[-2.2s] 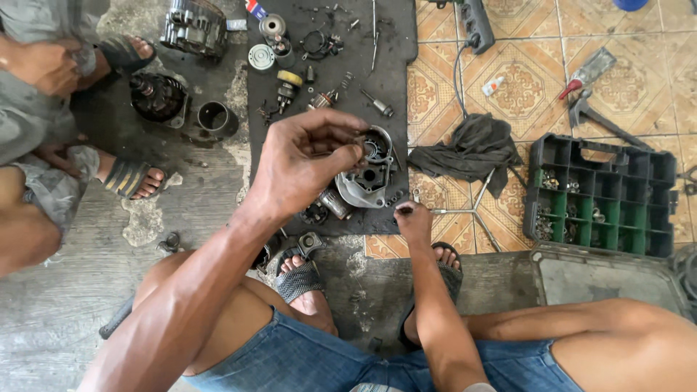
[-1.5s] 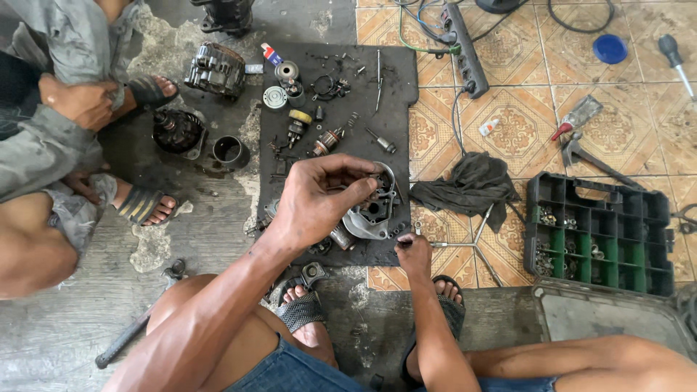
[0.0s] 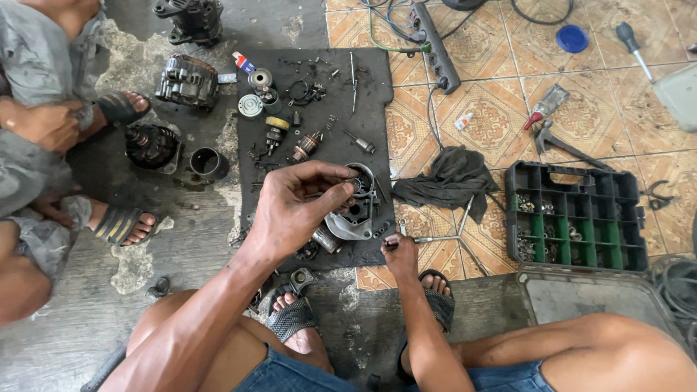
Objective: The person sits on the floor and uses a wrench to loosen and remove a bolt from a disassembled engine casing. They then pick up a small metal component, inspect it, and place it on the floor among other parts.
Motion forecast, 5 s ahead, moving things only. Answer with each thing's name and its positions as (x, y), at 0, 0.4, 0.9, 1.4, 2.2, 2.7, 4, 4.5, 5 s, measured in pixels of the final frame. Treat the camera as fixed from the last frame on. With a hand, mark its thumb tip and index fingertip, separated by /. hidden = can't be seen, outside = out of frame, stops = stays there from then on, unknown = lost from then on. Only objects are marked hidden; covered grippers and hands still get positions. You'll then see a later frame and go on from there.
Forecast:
small dark carbon brush block: (355, 182) (356, 184) (357, 185) (356, 186) (359, 187) (358, 186) (366, 195) stops
small carbon brush with copper lead: (391, 245) (388, 247) (389, 246) (389, 245) (388, 246) (389, 246) (391, 242) (391, 241) (396, 212)
left hand: (349, 190)/(349, 175) (352, 191)/(352, 176) (353, 193)/(353, 178) (351, 193)/(353, 178) (355, 195)/(356, 180) (354, 194)/(354, 180) (363, 202)/(365, 190) stops
right hand: (379, 248)/(383, 242) (380, 250)/(384, 242) (381, 248)/(384, 243) (382, 248)/(385, 243) (380, 249)/(384, 241) (380, 251)/(383, 242) (384, 245)/(385, 238) (383, 245)/(385, 238) (394, 215)/(393, 208)

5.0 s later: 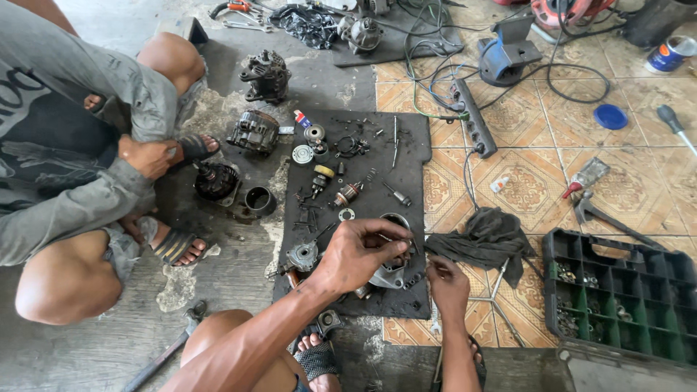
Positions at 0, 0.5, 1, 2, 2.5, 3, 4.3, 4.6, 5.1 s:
small dark carbon brush block: (409, 241) (405, 237) (415, 250) (423, 257) (412, 256) (419, 265) (420, 256) (423, 262) (426, 271)
small carbon brush with copper lead: (431, 265) (444, 251) (430, 262) (427, 269) (437, 264) (426, 269) (456, 267) (445, 277) (440, 276)
left hand: (407, 248)/(410, 238) (404, 244)/(407, 230) (412, 256)/(417, 243) (426, 265)/(430, 254) (413, 263)/(420, 247) (423, 271)/(422, 261) (416, 264)/(423, 256) (419, 268)/(425, 260) (422, 274)/(426, 265)
right hand: (429, 268)/(428, 260) (440, 260)/(447, 245) (424, 270)/(427, 253) (424, 274)/(425, 265) (439, 273)/(442, 266) (420, 278)/(420, 270) (462, 270)/(467, 262) (445, 283)/(455, 272) (443, 289)/(453, 271)

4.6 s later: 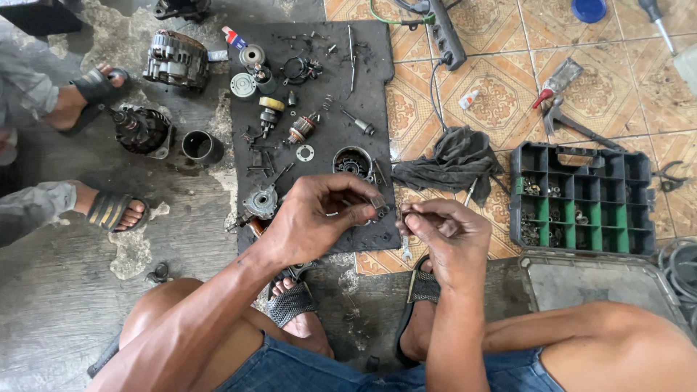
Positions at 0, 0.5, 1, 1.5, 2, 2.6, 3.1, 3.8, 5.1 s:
small dark carbon brush block: (378, 203) (382, 212) (381, 210) (376, 198) (376, 198) (373, 190) (375, 194) (384, 216) (386, 215)
left hand: (373, 210)/(380, 200) (378, 216)/(382, 205) (376, 215)/(381, 204) (368, 206)/(376, 194) (368, 206)/(377, 192) (366, 204)/(378, 182) (368, 205)/(376, 191) (383, 225)/(383, 209) (386, 227)/(387, 206)

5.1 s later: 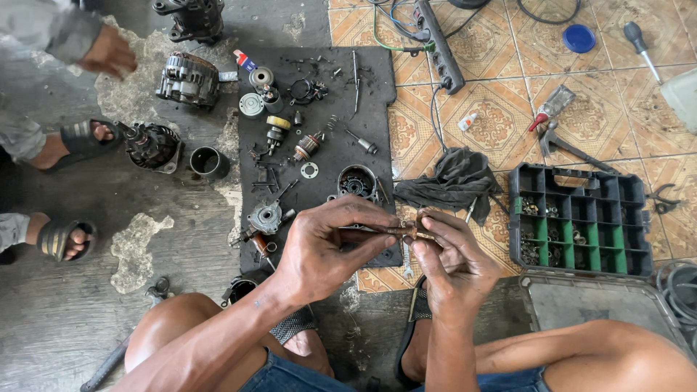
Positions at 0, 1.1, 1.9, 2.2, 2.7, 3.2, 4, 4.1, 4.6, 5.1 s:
right hand: (416, 242)/(427, 223) (422, 229)/(426, 223) (410, 237)/(409, 221) (407, 239)/(406, 226) (398, 247)/(405, 229) (407, 241)/(414, 225) (407, 238)/(409, 227) (407, 238)/(409, 226) (406, 237)/(406, 226) (400, 233)/(399, 220)

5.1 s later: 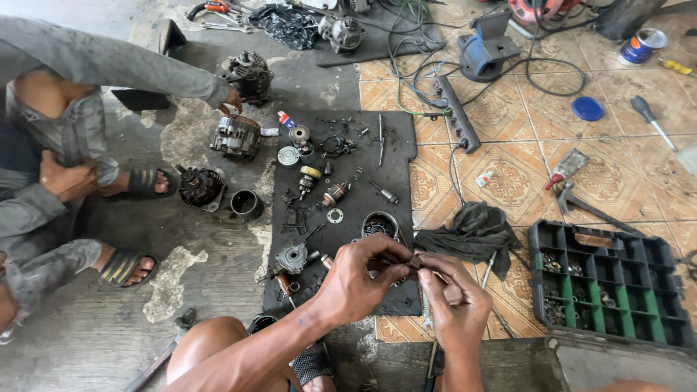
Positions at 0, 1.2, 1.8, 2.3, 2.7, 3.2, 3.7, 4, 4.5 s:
small dark carbon brush block: (413, 264) (409, 254) (403, 247) (407, 246) (409, 255) (410, 262) (411, 267) (412, 266) (419, 267)
left hand: (409, 269)/(410, 260) (403, 265)/(407, 255) (400, 259)/(407, 233) (402, 256)/(410, 237) (404, 275)/(413, 241) (407, 270)/(408, 233) (407, 268)/(407, 264) (403, 265)/(412, 260) (417, 275)/(419, 257)

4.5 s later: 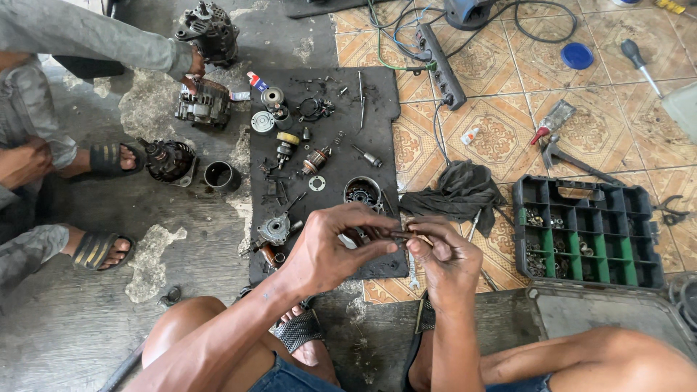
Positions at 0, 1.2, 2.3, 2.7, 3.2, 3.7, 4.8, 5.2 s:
small dark carbon brush block: (397, 234) (383, 222) (391, 235) (387, 233) (389, 240) hidden (388, 230) (389, 228)
small carbon brush with copper lead: (412, 235) (442, 234) (402, 235) (396, 238) (402, 238) (419, 232) (397, 227) (398, 226)
left hand: (396, 242)/(398, 223) (377, 214)/(380, 216) (396, 241)/(398, 228) (382, 226)/(388, 222) (384, 231)/(389, 236) (376, 216)/(383, 221) (380, 236)/(387, 238) (381, 232)/(392, 235)
right hand: (407, 238)/(413, 227) (442, 243)/(444, 227) (403, 238)/(410, 233) (393, 245)/(400, 234) (403, 249)/(408, 231) (415, 247)/(410, 230) (406, 243)/(389, 218) (407, 231)/(389, 214)

